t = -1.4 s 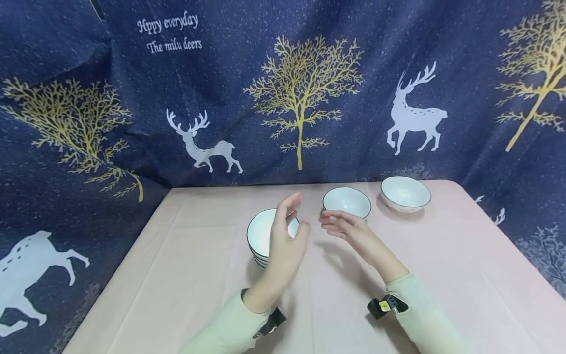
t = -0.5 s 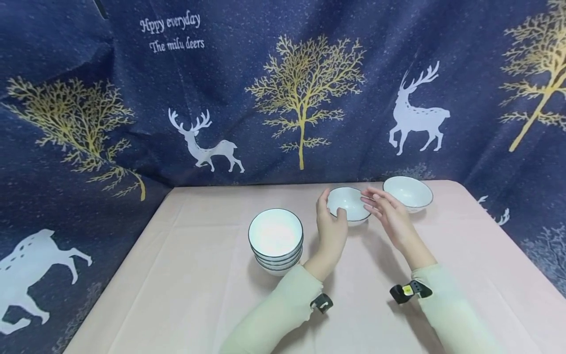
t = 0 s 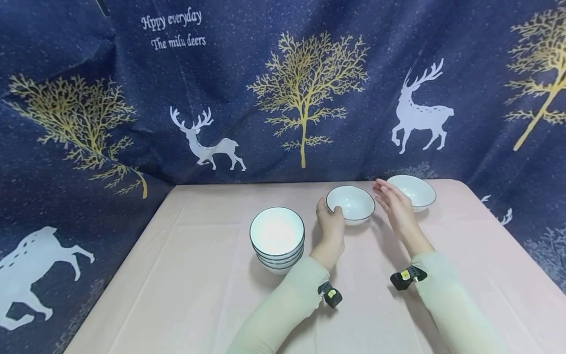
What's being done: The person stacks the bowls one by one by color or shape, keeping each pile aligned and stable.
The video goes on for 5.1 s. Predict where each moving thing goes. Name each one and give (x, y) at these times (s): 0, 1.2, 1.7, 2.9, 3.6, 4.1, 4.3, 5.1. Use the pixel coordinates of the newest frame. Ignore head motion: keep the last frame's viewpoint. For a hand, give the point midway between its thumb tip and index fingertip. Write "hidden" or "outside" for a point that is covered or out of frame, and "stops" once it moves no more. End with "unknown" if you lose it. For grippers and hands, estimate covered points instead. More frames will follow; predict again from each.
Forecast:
shallow white bowl with dark rim: (351, 205) (350, 205) (352, 207) (352, 217) (354, 229) (353, 239) (352, 241) (347, 247)
left hand: (329, 203) (334, 213) (334, 214) (333, 224) (333, 235) (329, 244) (327, 246) (323, 252)
right hand: (380, 182) (375, 187) (375, 186) (373, 192) (372, 197) (370, 203) (369, 205) (367, 210)

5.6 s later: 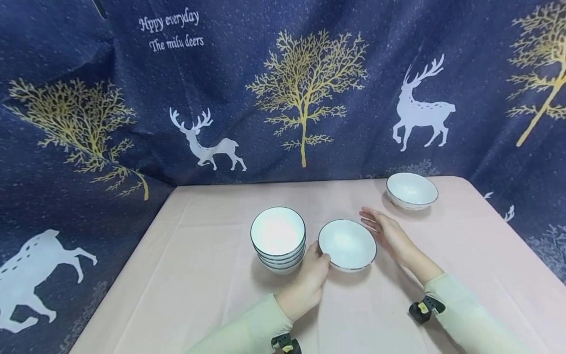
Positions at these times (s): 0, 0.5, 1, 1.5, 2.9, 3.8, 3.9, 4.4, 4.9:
right hand: (369, 209) (368, 209) (378, 200) (396, 190) unknown

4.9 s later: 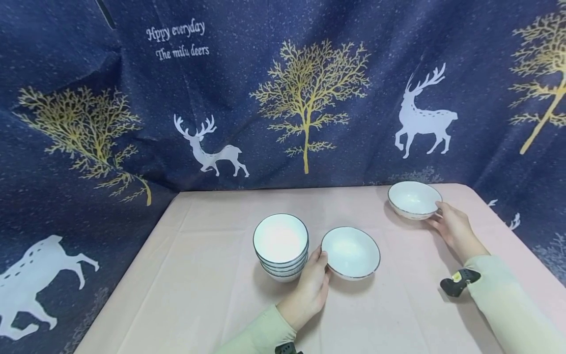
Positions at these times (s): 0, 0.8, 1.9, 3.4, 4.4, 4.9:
shallow white bowl with dark rim: (415, 201) (410, 204) (395, 205) (374, 212) (360, 228) (354, 236)
right hand: (441, 203) (435, 204) (417, 204) (398, 206) (382, 215) (374, 217)

